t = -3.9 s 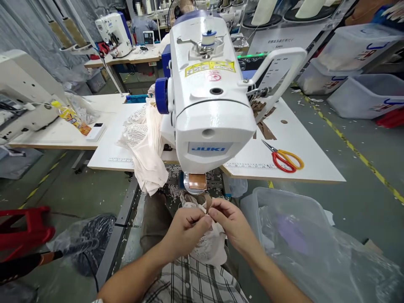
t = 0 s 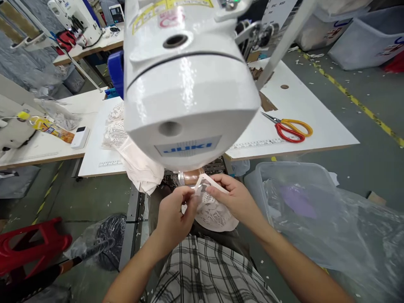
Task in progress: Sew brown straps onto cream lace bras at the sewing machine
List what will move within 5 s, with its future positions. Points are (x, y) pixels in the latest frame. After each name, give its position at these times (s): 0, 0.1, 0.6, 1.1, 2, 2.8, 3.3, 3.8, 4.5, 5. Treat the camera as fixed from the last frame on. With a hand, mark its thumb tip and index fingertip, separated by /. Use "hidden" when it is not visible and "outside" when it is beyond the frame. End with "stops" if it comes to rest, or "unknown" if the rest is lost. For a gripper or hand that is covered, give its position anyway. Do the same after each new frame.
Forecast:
cream lace bra: (213, 206) (220, 213) (218, 211) (214, 213) (209, 213) (214, 225) (235, 234) (214, 211) (223, 199) (223, 199)
cream lace bra: (131, 151) (131, 151) (131, 151) (131, 151) (131, 151) (131, 151) (131, 151) (131, 151) (128, 157) (126, 157)
brown strap: hidden (208, 173) (208, 185) (215, 230) (212, 235) (173, 185) (200, 191) hidden hidden hidden
left hand: (191, 198)/(193, 194) (197, 206)/(202, 199) (215, 223)/(214, 235) (209, 226)/(208, 242) (204, 233)/(206, 248) (155, 202)/(146, 187) (174, 203)/(178, 196) (187, 220)/(191, 209) (109, 148)/(112, 152) (91, 141)/(92, 147)
right hand: (205, 186)/(204, 184) (214, 194)/(211, 194) (238, 219)/(233, 226) (234, 224)/(227, 230) (224, 231)/(219, 236) (231, 238)/(236, 251) unknown

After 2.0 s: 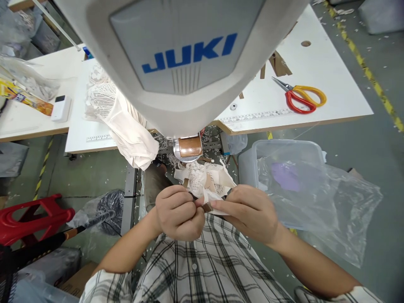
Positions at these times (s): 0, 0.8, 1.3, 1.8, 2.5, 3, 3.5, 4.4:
cream lace bra: (205, 183) (209, 195) (228, 204) (207, 184) (218, 173) stops
cream lace bra: (120, 122) (120, 122) (120, 122) (120, 122) (114, 130) (110, 129) (178, 193) (205, 198)
brown strap: (206, 205) (166, 158) (195, 165) hidden hidden hidden hidden hidden
left hand: (198, 204)/(199, 217) (148, 176)/(137, 161) (168, 177)/(172, 171) (181, 194)/(186, 184) (90, 118)/(95, 124) (63, 106)/(67, 114) unknown
right hand: (219, 201)/(214, 206) (225, 207)/(228, 218) unknown

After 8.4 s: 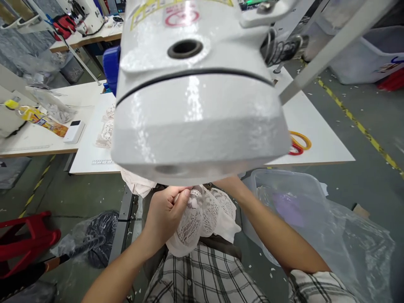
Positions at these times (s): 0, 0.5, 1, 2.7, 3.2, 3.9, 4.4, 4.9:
cream lace bra: (199, 215) (200, 213) (199, 212) (199, 210) (195, 211) (191, 211) (190, 225) (180, 228)
brown strap: hidden hidden hidden hidden hidden hidden (222, 217) (204, 262)
left hand: (186, 191)/(193, 188) (182, 194)/(189, 189) (175, 194)/(180, 185) (179, 189)/(187, 187) (174, 190)/(181, 187) (165, 189)/(174, 185) (184, 211)/(174, 216) (170, 224)/(164, 238)

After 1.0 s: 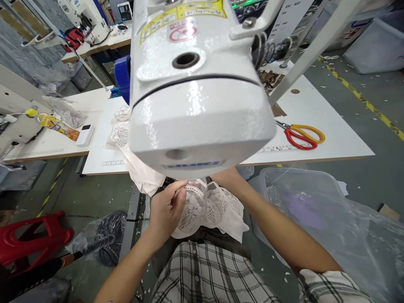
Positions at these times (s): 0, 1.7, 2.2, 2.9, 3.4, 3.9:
cream lace bra: (205, 208) (206, 206) (201, 207) (198, 208) (197, 220) (187, 223)
brown strap: hidden hidden hidden hidden (228, 212) (211, 255)
left hand: (182, 191)/(186, 182) (185, 186)/(193, 184) (180, 187)/(188, 184) (172, 186)/(180, 182) (190, 207)/(181, 212) (177, 219)/(172, 232)

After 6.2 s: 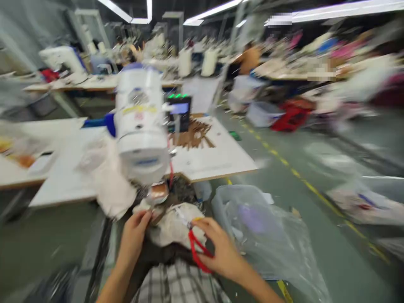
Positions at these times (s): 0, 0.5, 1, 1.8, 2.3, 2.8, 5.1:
red and yellow scissors: (196, 238) (175, 238) (174, 233) (175, 232) (174, 231) (181, 231) (218, 162)
right hand: (201, 258)/(190, 226) (184, 251)/(176, 225) (181, 249)/(174, 223) (176, 236)/(172, 219) (173, 236)/(170, 219) (180, 233)/(176, 219) (227, 197)/(225, 199)

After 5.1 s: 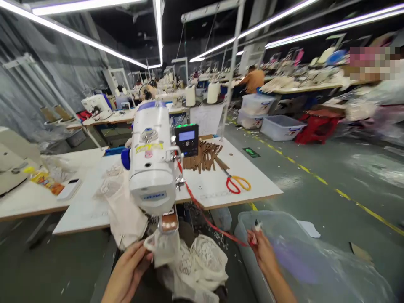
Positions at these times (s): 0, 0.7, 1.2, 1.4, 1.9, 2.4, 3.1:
cream lace bra: (172, 257) (171, 250) (170, 249) (171, 248) (173, 256) (171, 252) (177, 255)
small lighter on red cord: (257, 231) (181, 256) (179, 254) (180, 255) (201, 242) (223, 240) hidden
left hand: (153, 244)/(152, 239) (170, 245)/(172, 243) (171, 247)/(173, 244) (172, 250)/(174, 247) (169, 252)/(171, 253) (172, 250)/(173, 256) (180, 269)/(174, 283)
right hand: (252, 228)/(251, 231) (176, 258)/(182, 271) (176, 257)/(183, 271) (176, 257)/(185, 271) (196, 241)/(195, 246) (219, 228)/(225, 238) (209, 265)/(195, 243)

